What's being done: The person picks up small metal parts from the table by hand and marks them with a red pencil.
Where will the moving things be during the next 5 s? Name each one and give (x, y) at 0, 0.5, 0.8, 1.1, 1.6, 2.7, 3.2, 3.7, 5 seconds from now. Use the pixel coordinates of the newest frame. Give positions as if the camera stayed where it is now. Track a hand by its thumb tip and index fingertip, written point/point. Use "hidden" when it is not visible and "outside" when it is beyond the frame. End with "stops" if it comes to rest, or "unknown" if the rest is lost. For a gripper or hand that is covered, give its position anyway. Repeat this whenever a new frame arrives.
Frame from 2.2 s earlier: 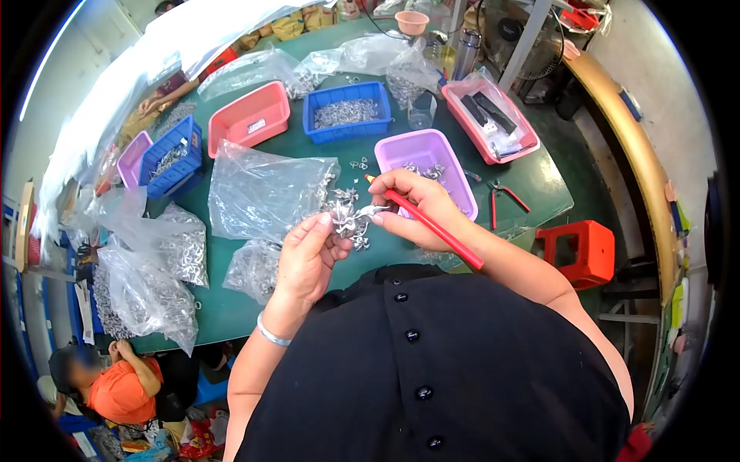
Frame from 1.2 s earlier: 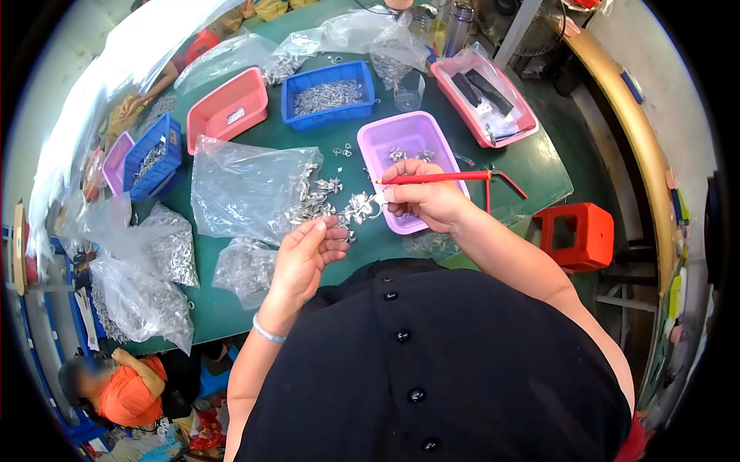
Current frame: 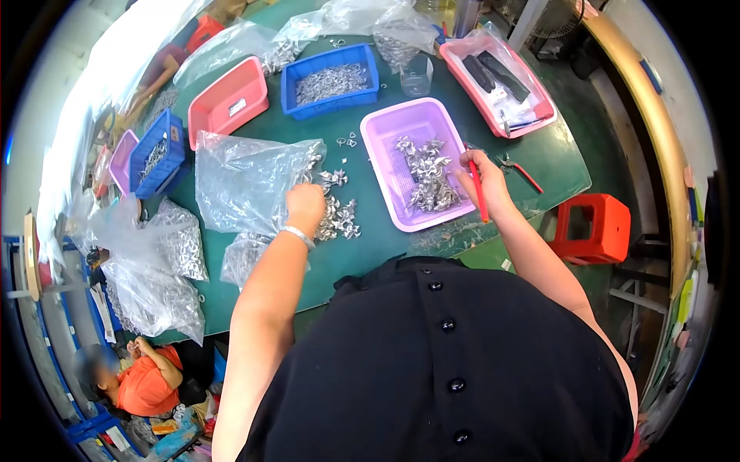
red pencil: (478, 188) (467, 207) (387, 253) (353, 277) (361, 263) (350, 276) (345, 274) (344, 273) (355, 272)
silver flower-shaped metal part: hidden hidden hidden (284, 263) (279, 264) (261, 271) (271, 275) (269, 276) (265, 280)
left hand: (313, 197)/(312, 199) (309, 200)/(307, 204) (297, 230)/(296, 236) (278, 250)/(274, 259) (257, 257)/(257, 261) (265, 281)/(266, 266) (271, 284)/(274, 274) (275, 296)/(268, 277) (251, 293)/(244, 292)
right hand: (459, 174)/(464, 159) (434, 181)/(430, 176) (335, 255)/(339, 221) (300, 270)/(304, 241) (308, 269)/(302, 243) (286, 277)/(286, 244) (288, 282)/(284, 246) (286, 281)/(280, 245) (301, 279)/(288, 244)

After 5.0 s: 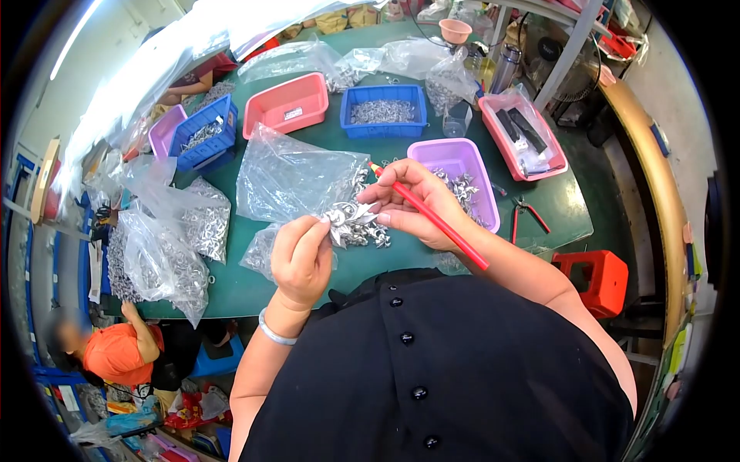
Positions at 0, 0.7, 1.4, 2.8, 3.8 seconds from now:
red pencil: (430, 216) (427, 211) (404, 215) (395, 244) (410, 209)
silver flower-shaped metal part: (348, 216) (353, 215) (335, 231) (325, 248) (356, 241)
left hand: (322, 233)/(325, 223) (326, 234)/(329, 222) (317, 251)/(316, 238) (304, 245)/(310, 234) (338, 228)/(349, 218)
right hand: (382, 218)/(383, 185) (383, 213)/(382, 183) (364, 221)/(358, 195) (358, 267)/(344, 234) (364, 232)/(362, 212)

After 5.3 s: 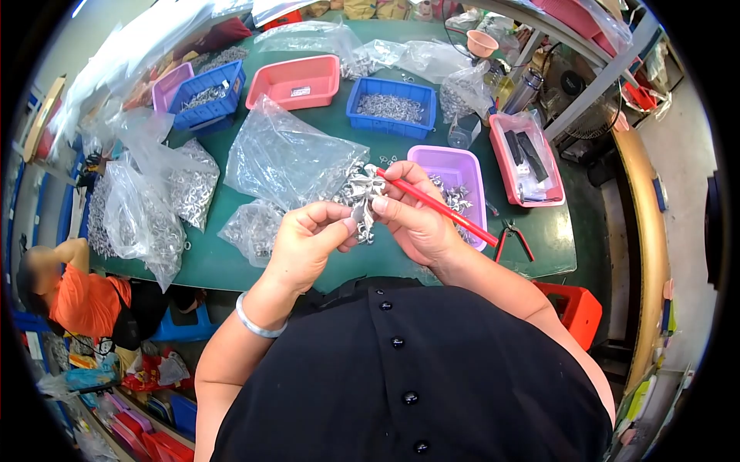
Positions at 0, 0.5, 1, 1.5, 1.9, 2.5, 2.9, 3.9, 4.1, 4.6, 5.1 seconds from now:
red pencil: (434, 204) (430, 206) (429, 206) (429, 211) (430, 211) (428, 225) (410, 248) (433, 214) (431, 215) (423, 221) (423, 226)
silver flower-shaped metal part: (364, 200) (362, 202) (365, 207) (363, 205) (364, 202) (363, 207) (365, 215) (362, 205) (361, 206) (356, 208) (353, 211)
left hand: (352, 222)/(355, 217) (349, 232)/(350, 225) (348, 235)/(349, 228) (350, 225)/(352, 226) (350, 223)/(352, 224) (341, 215)/(345, 201) (345, 207)/(352, 202) (346, 227)/(348, 196) (345, 228)/(348, 196) (330, 198)/(342, 206) (326, 191)/(338, 210)
right hand: (382, 203)/(389, 175) (380, 209)/(385, 178) (380, 214)/(381, 179) (376, 214)/(383, 182) (375, 212)/(384, 181) (370, 224)/(383, 188) (371, 226)/(377, 203) (393, 195)/(402, 170) (393, 195)/(402, 171) (379, 210)/(386, 193) (377, 213)/(385, 200)

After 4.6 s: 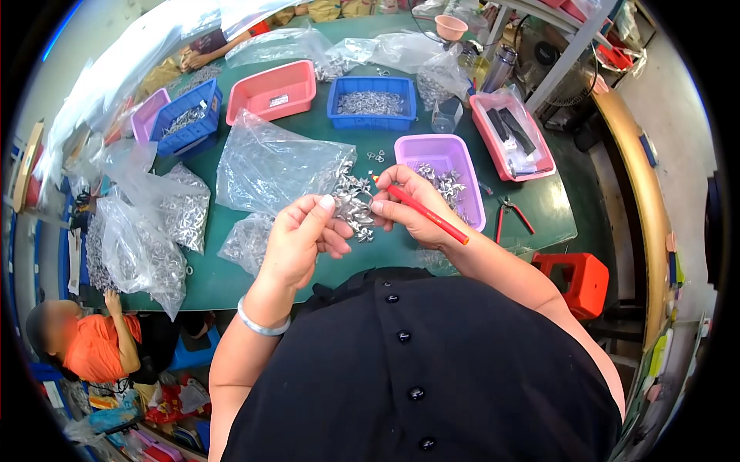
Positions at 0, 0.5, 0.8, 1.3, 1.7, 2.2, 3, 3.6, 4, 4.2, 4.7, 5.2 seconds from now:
red pencil: (421, 209) (422, 213) (421, 215) (421, 216) (421, 218) (414, 227) (315, 262) (327, 245) (359, 204) (357, 203) (366, 195) (419, 205)
silver flower-shaped metal part: (353, 206) (351, 210) (347, 210) (344, 210) (342, 213) (338, 219) (292, 263) hidden hidden hidden hidden hidden
left hand: (326, 200)/(339, 206) (321, 193)/(335, 210) (314, 193)/(335, 213) (313, 194)/(331, 214) (311, 198)/(330, 217) (316, 209)/(333, 229) (264, 260)/(241, 241) (250, 256)/(244, 236) (260, 266)/(245, 242) (261, 272)/(248, 250) (286, 255)/(278, 237) (350, 209)/(348, 180)
right hand: (376, 205)/(380, 187) (375, 208)/(380, 194) (372, 209)/(376, 194) (370, 211)/(376, 194) (371, 214)/(375, 198) (370, 228)/(373, 201) (307, 265)/(305, 248) (310, 226)/(317, 220) (357, 194)/(354, 186) (359, 195)/(351, 184) (367, 186)/(362, 177) (389, 190)/(398, 171)

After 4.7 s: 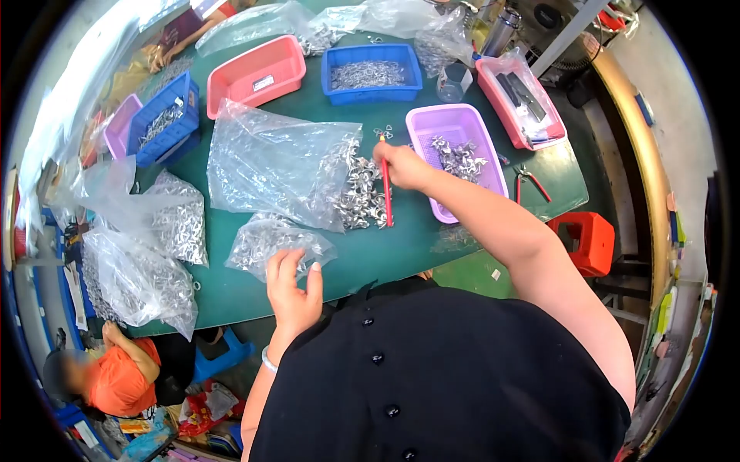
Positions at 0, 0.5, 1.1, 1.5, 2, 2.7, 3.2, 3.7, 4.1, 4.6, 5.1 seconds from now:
red pencil: (385, 181) (475, 206) (517, 242) (522, 244) (521, 242) (515, 234) (503, 220) (480, 149) (382, 168) (371, 172) (435, 193)
silver flower-shaped metal part: (368, 171) (404, 201) (449, 220) (459, 227) (460, 223) (455, 214) (443, 206) (467, 153) hidden hidden hidden
silver flower-shaped metal part: hidden hidden hidden hidden hidden hidden hidden hidden hidden (359, 174) (373, 199)
left hand: (313, 269)/(300, 250) (395, 217)/(384, 179) (438, 237)/(427, 190) (452, 245)/(435, 192) (437, 224)/(440, 224) (416, 207)/(430, 228) (411, 201)/(425, 230) (359, 248)/(366, 248) (333, 273)/(338, 270) (307, 285)/(313, 281) (357, 224)/(352, 207)
right hand: (385, 171)/(379, 161) (441, 192)/(448, 166) (490, 222)/(499, 188) (500, 228)/(510, 197) (500, 220)/(509, 194) (493, 213)/(501, 185) (480, 195)/(482, 173) (486, 140)/(488, 133) (381, 159)/(378, 150) (370, 162)/(368, 157) (398, 183)/(411, 162)

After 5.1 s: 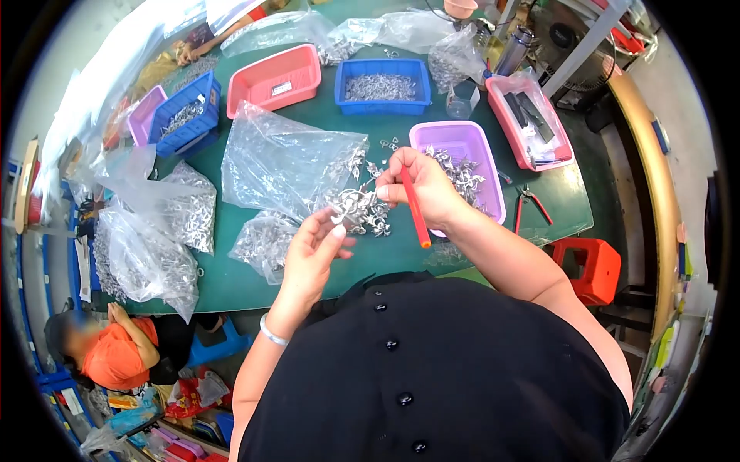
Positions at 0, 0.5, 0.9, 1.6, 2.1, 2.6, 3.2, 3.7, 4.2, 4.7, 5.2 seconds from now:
red pencil: (414, 204) (444, 234) (457, 236) (469, 242) (463, 241) (451, 237) (448, 227) (447, 220) (445, 222) (460, 245) (471, 262)
silver flower-shaped metal part: (356, 206) (373, 218) (390, 222) (400, 226) (400, 225) (385, 226) (376, 223) (379, 217) (381, 221) (382, 236) (392, 240)
left hand: (340, 227)/(339, 211) (353, 234)/(362, 218) (362, 234)/(375, 222) (381, 249)/(381, 216) (374, 250)/(382, 227) (361, 255)/(352, 214) (364, 249)/(333, 188) (367, 245)/(337, 186) (369, 248)/(347, 193) (358, 260)/(370, 250) (370, 267)/(392, 268)
right hand: (380, 192)/(394, 174) (409, 208)/(425, 188) (427, 212)/(442, 193) (441, 215)/(455, 199) (432, 215)/(449, 198) (420, 212)/(433, 194) (413, 205)/(429, 181) (413, 198)/(426, 178) (411, 200)/(423, 178) (422, 228)/(435, 203) (438, 240)/(454, 218)

